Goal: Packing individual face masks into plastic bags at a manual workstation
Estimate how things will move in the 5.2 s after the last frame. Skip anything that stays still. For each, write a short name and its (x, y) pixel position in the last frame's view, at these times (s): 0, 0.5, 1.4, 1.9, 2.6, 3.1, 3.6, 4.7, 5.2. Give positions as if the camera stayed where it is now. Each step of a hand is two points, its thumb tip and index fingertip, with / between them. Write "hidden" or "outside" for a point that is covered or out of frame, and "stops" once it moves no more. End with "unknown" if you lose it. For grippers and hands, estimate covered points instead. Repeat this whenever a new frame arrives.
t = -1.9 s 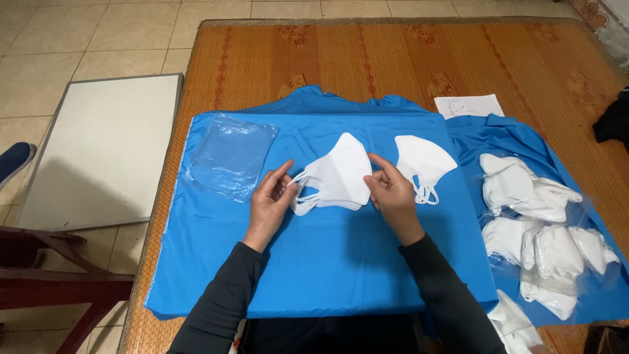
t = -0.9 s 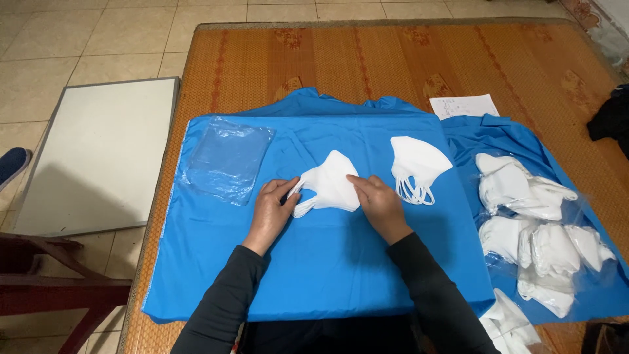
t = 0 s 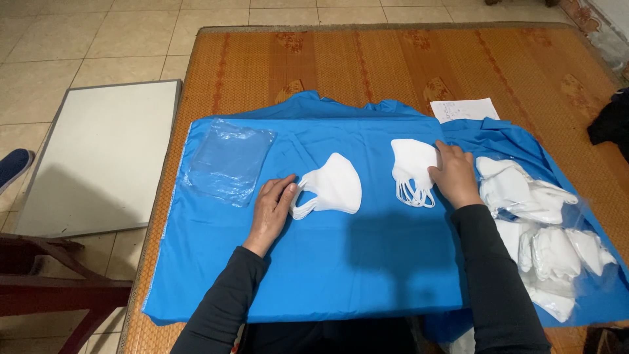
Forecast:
white face mask: (418, 161) (417, 160) (335, 173) (332, 180) (336, 181) (336, 181) (336, 181) hidden hidden
white face mask: hidden hidden (419, 161) (419, 161) (419, 161) (419, 161) (417, 160) (338, 174) (333, 179)
left hand: (292, 184)/(294, 175) (293, 184)/(293, 174) (294, 189)/(287, 166) (299, 198)/(300, 180) (301, 192)/(291, 174) (291, 183)/(290, 172) (292, 183)/(291, 173) (293, 189)/(289, 168) (299, 196)/(298, 178)
right hand: (432, 170)/(438, 143) (435, 166)/(435, 149) (364, 180)/(366, 159) (356, 185)/(352, 170) (382, 175)/(380, 162) (432, 172)/(441, 144) (432, 172)/(440, 145) (366, 181)/(368, 159) (358, 184)/(354, 168)

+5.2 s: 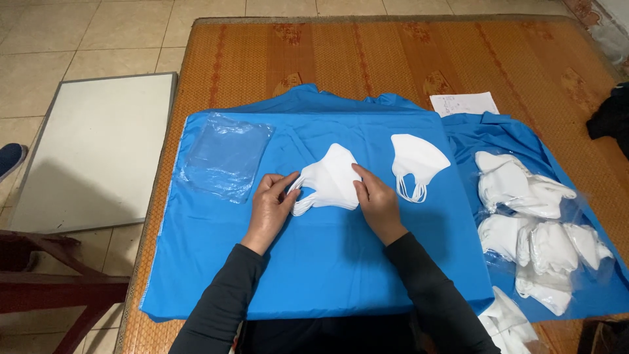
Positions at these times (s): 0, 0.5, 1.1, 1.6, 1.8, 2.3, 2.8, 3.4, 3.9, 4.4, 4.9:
white face mask: (419, 157) (419, 157) (419, 157) (416, 155) (415, 155) (402, 158) (336, 166) (333, 174) stops
left hand: (297, 192)/(296, 174) (294, 192)/(299, 178) (286, 178)/(289, 168) (282, 176)/(291, 168) (283, 177)/(290, 168) (295, 187)/(296, 169) (297, 191)/(287, 162) (295, 191)/(296, 174) (295, 193)/(298, 176) (293, 180)/(291, 169) (285, 178)/(293, 168)
right hand: (357, 180)/(353, 164) (357, 186)/(347, 176) (429, 160)/(432, 140) (430, 165)/(439, 138) (430, 166)/(435, 140) (424, 156)/(421, 150) (363, 177)/(363, 151) (357, 179)/(354, 161) (357, 185)/(347, 174) (425, 161)/(429, 140) (426, 164)/(434, 135)

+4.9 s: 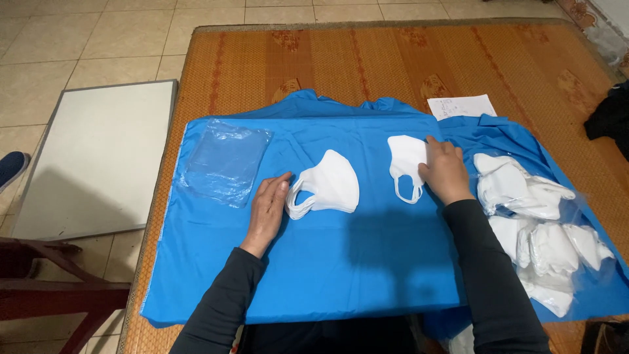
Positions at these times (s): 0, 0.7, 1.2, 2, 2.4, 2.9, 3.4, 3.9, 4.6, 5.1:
white face mask: (411, 157) (410, 159) (345, 176) (330, 177) (329, 178) (333, 179) (333, 179) (333, 179) (333, 179) hidden
white face mask: hidden hidden (412, 157) (412, 157) (412, 157) (412, 157) (412, 157) (409, 156) (410, 160) (337, 171)
left hand: (284, 181)/(291, 171) (286, 183)/(289, 172) (290, 201)/(296, 171) (294, 193)/(294, 178) (293, 196)/(297, 178) (295, 187)/(289, 173) (290, 183)/(288, 173) (289, 183)/(288, 173) (293, 187)/(289, 171) (305, 212)/(296, 170)
right hand: (423, 166)/(430, 138) (426, 158)/(428, 152) (379, 177)/(377, 156) (355, 181)/(352, 165) (352, 186)/(345, 177) (411, 161)/(411, 147) (422, 166)/(429, 137) (423, 167)/(429, 139) (433, 160)/(434, 152) (367, 180)/(364, 160)

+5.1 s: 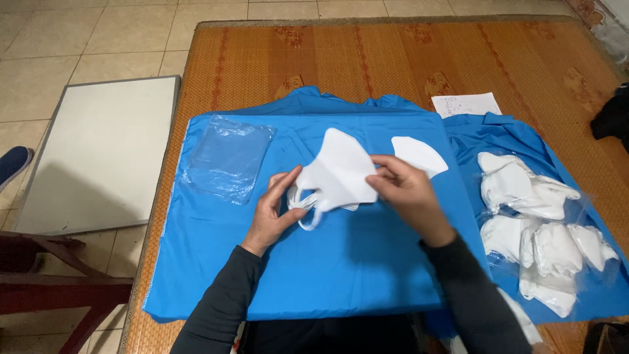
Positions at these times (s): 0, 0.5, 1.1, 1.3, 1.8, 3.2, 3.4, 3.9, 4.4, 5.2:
white face mask: (422, 154) (422, 154) (422, 154) (422, 154) (414, 159) (335, 171) (332, 175) (333, 177) hidden hidden
left hand: (307, 211)/(298, 168) (295, 187)/(292, 168) (296, 194)/(298, 180) (300, 192)/(294, 175) (295, 184)/(290, 172) (296, 188)/(290, 165) (295, 190)/(292, 168) (302, 190)/(289, 167) (339, 170)/(315, 158) (337, 204)/(331, 177)
right hand: (370, 179)/(367, 158) (361, 180)/(361, 162) (356, 183)/(347, 172) (386, 171)/(384, 163) (425, 167)/(437, 134) (361, 176)/(362, 154) (357, 179)/(358, 160) (354, 183)/(363, 166) (350, 187)/(364, 165) (344, 203)/(347, 170)

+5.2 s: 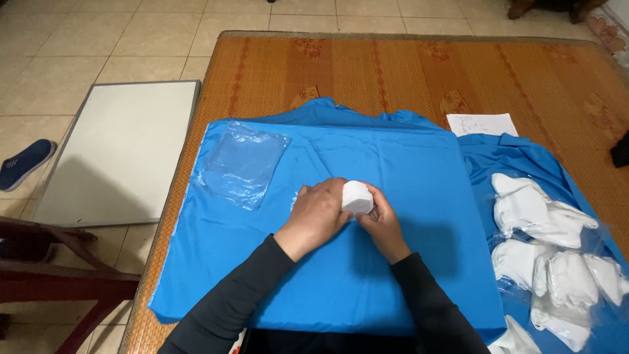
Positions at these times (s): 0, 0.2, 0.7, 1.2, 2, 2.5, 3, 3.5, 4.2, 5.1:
stack of white face masks: (355, 198) (352, 198) (349, 205) (351, 207) (352, 209) (352, 211) (343, 225) (341, 233) (333, 232) (322, 233)
clear plastic bag: (245, 165) (245, 165) (245, 165) (245, 165) (245, 165) (245, 165) (245, 165) (245, 165) (246, 164) (324, 185)
left hand: (348, 215)/(344, 188) (348, 214)/(342, 183) (342, 221)/(334, 198) (346, 227)/(335, 203) (348, 226)/(336, 208) (348, 228)/(337, 209) (344, 235)/(329, 213) (313, 256)/(314, 231) (215, 184)/(224, 151) (305, 209)/(300, 207)
right hand: (355, 214)/(359, 181) (356, 214)/(361, 185) (359, 220)/(362, 186) (355, 228)/(366, 189) (357, 226)/(373, 188) (360, 226)/(367, 195) (352, 235)/(352, 208) (358, 232)/(351, 220) (348, 233)/(347, 219) (334, 235)/(331, 219)

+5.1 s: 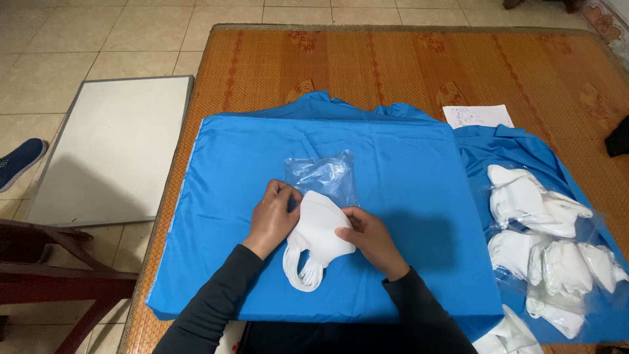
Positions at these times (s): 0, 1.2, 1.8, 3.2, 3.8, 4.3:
stack of white face masks: (320, 230) (317, 232) (318, 236) (310, 219) (311, 209) (314, 183)
clear plastic bag: (321, 180) (326, 180) (325, 180) (315, 179) (313, 177) (307, 175)
left hand: (303, 205)/(298, 202) (308, 200)/(302, 198) (297, 196)/(297, 194) (306, 207)/(304, 200) (292, 212)/(292, 196) (296, 223)/(295, 185)
right hand: (332, 231)/(329, 215) (336, 224)/(320, 210) (339, 228)/(324, 217) (331, 236)/(312, 203) (338, 217)/(317, 193) (319, 193)/(293, 177)

